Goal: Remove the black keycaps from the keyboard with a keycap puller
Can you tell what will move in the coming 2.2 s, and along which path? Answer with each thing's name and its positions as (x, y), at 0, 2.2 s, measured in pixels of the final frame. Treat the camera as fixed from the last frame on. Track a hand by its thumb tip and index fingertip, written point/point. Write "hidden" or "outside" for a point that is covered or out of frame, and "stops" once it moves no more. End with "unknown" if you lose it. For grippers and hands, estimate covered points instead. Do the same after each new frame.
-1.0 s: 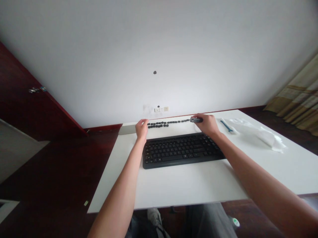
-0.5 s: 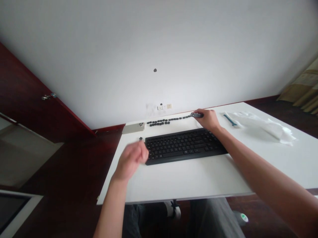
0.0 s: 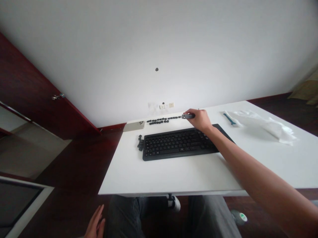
gray keycap puller: (188, 116) (177, 123)
right hand: (187, 116)/(184, 115) (179, 124)/(174, 122)

